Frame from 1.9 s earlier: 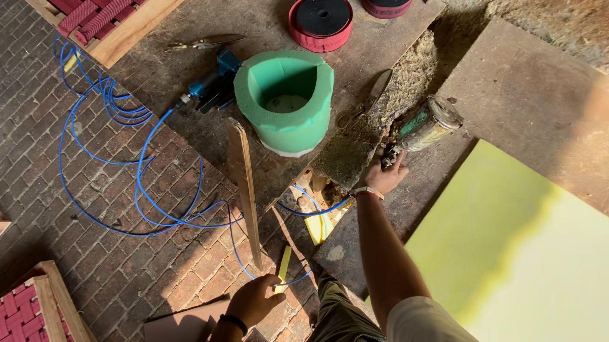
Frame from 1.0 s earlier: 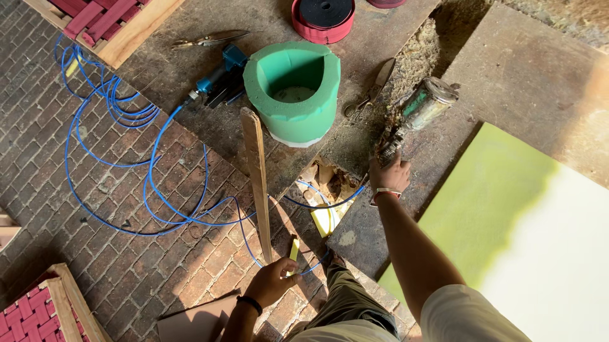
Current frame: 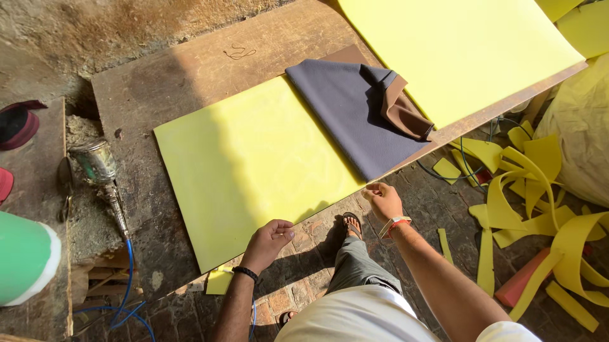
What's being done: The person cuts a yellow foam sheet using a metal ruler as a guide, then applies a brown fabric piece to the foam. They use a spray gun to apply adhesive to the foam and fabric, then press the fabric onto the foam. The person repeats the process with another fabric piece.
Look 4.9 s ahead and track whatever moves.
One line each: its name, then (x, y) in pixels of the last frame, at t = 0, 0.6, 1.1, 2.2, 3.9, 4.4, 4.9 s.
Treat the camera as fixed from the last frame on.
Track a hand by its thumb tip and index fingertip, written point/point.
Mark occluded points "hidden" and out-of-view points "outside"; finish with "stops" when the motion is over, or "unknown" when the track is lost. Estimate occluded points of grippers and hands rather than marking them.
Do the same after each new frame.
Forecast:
brown fabric piece with grey backing: (362, 114) (348, 117) (353, 107) (349, 105) (315, 126) (290, 140) (277, 148)
left hand: (292, 233)/(290, 227) (371, 129)/(356, 114) (359, 114)/(355, 106) (344, 125)/(347, 120) (181, 243)/(176, 248) (214, 248)/(211, 253) (216, 251)/(215, 256)
right hand: (365, 189)/(370, 185) (378, 107)/(379, 106) (361, 97)/(362, 106) (343, 88)/(343, 93) unknown

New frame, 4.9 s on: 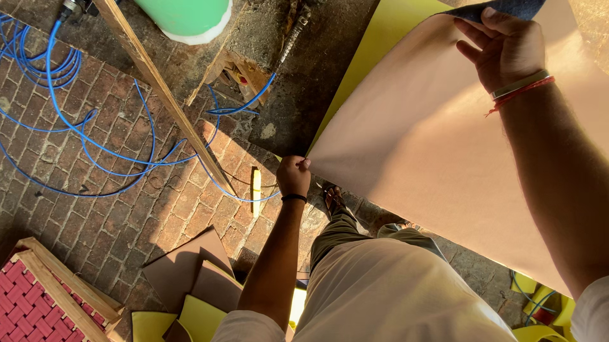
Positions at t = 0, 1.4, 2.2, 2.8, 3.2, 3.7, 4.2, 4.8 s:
brown fabric piece with grey backing: (457, 152) (498, 179) (478, 159) stops
left hand: (308, 158)/(304, 160) (388, 166)/(379, 136) (450, 98)/(440, 73) (413, 37)/(400, 5) (406, 36)/(393, 4) (438, 70)/(436, 38) (424, 193)/(444, 173) (371, 150)/(370, 116)
right hand: (489, 13)/(477, 5) (426, 110)/(405, 109) (377, 51)/(360, 57) (459, 105)/(484, 79) (484, 99)/(510, 73) (506, 107)/(534, 84) (429, 196)/(451, 177) (404, 211)/(430, 198)

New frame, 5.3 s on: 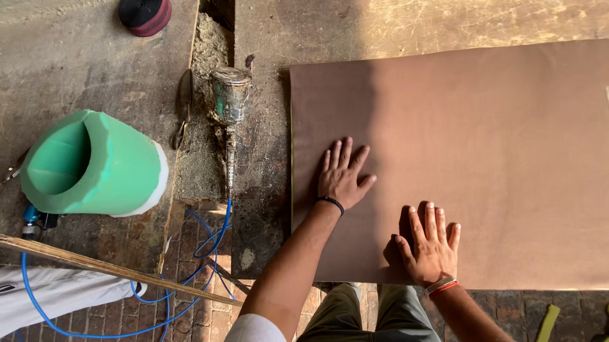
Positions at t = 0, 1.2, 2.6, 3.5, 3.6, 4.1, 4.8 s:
flat metal ruler blade: outside outside outside (318, 146) (309, 146) (312, 135) (314, 119)
left hand: (369, 177)/(361, 145) (403, 113)/(388, 81) (367, 237)/(359, 205) (286, 227)/(292, 221) (278, 220)/(284, 214) (350, 140)/(358, 120) (333, 133)/(335, 118)
right hand: (399, 236)/(416, 205) (452, 99)/(474, 67) (598, 209)/outside (320, 201)/(326, 175) (315, 202)/(320, 175) (313, 192)/(319, 184) (316, 189)/(328, 180)

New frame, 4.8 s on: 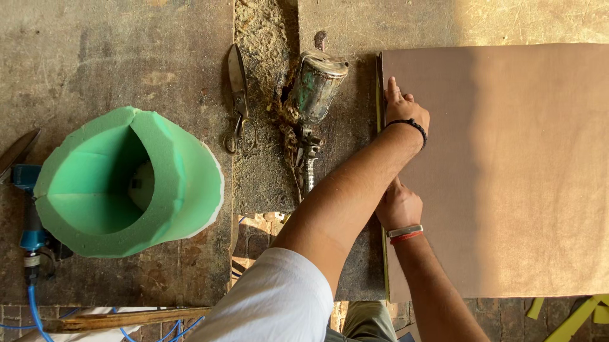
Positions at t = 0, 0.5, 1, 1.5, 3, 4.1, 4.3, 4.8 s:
flat metal ruler blade: (379, 109) (379, 97) (378, 92) (378, 170) (375, 294) outside outside outside
thin yellow foam strip: hidden hidden hidden hidden (370, 165) (368, 180) (368, 178) (411, 337)
left hand: (400, 125)/(398, 108) (405, 129)/(399, 115) (402, 133)/(398, 122) (399, 130)/(396, 122) (390, 257)/(411, 208) (368, 257)/(366, 246) (362, 247)/(366, 241) outside
right hand: (374, 187)/(386, 177) (372, 178)/(385, 177) (372, 176)/(382, 180) (383, 210)/(390, 183) (373, 340)/(383, 317) outside outside outside

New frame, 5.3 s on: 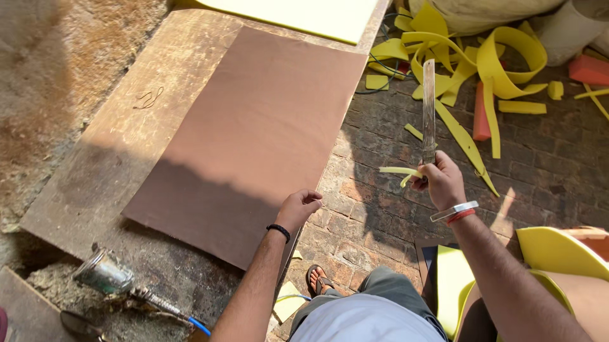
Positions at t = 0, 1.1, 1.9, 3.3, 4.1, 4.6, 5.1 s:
metal spray gun: (119, 283) (119, 283) (119, 283) (119, 283) (119, 283) (114, 272) (123, 271)
brown fabric piece with grey backing: (252, 143) (252, 143) (252, 143) (235, 142) (227, 168) stops
flat metal ruler blade: (429, 112) outside (340, 7) stops
left hand: (320, 203)/(319, 198) (316, 135)/(310, 127) (336, 118)/(330, 112) (242, 203)/(240, 201) (236, 247)/(234, 245) (176, 282)/(164, 296) (194, 281)/(184, 285)
right hand: (424, 166)/(422, 166) (354, 33)/(363, 24) (363, 123)/(362, 118) (301, 137)/(298, 135) (256, 199)/(252, 197) (214, 238)/(210, 237) (207, 257)/(205, 255)

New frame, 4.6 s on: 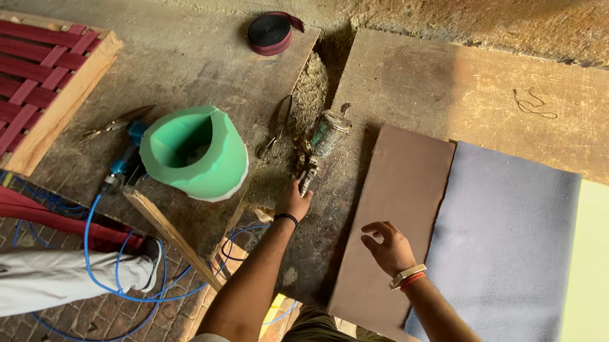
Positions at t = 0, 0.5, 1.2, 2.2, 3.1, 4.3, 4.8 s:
metal spray gun: (322, 144) (321, 149) (588, 198) outside outside outside outside
blue spray gun air hose: (238, 233) (238, 233) (304, 255) (452, 309) (492, 341) (441, 337) outside
left hand: (312, 190)/(299, 179) (314, 203)/(309, 193) (426, 268)/(438, 235) (452, 313)/(433, 303) outside/(484, 337) outside/(435, 316) outside
right hand: (363, 237)/(363, 228) (343, 234)/(344, 227) (483, 212)/(516, 201) outside outside outside outside

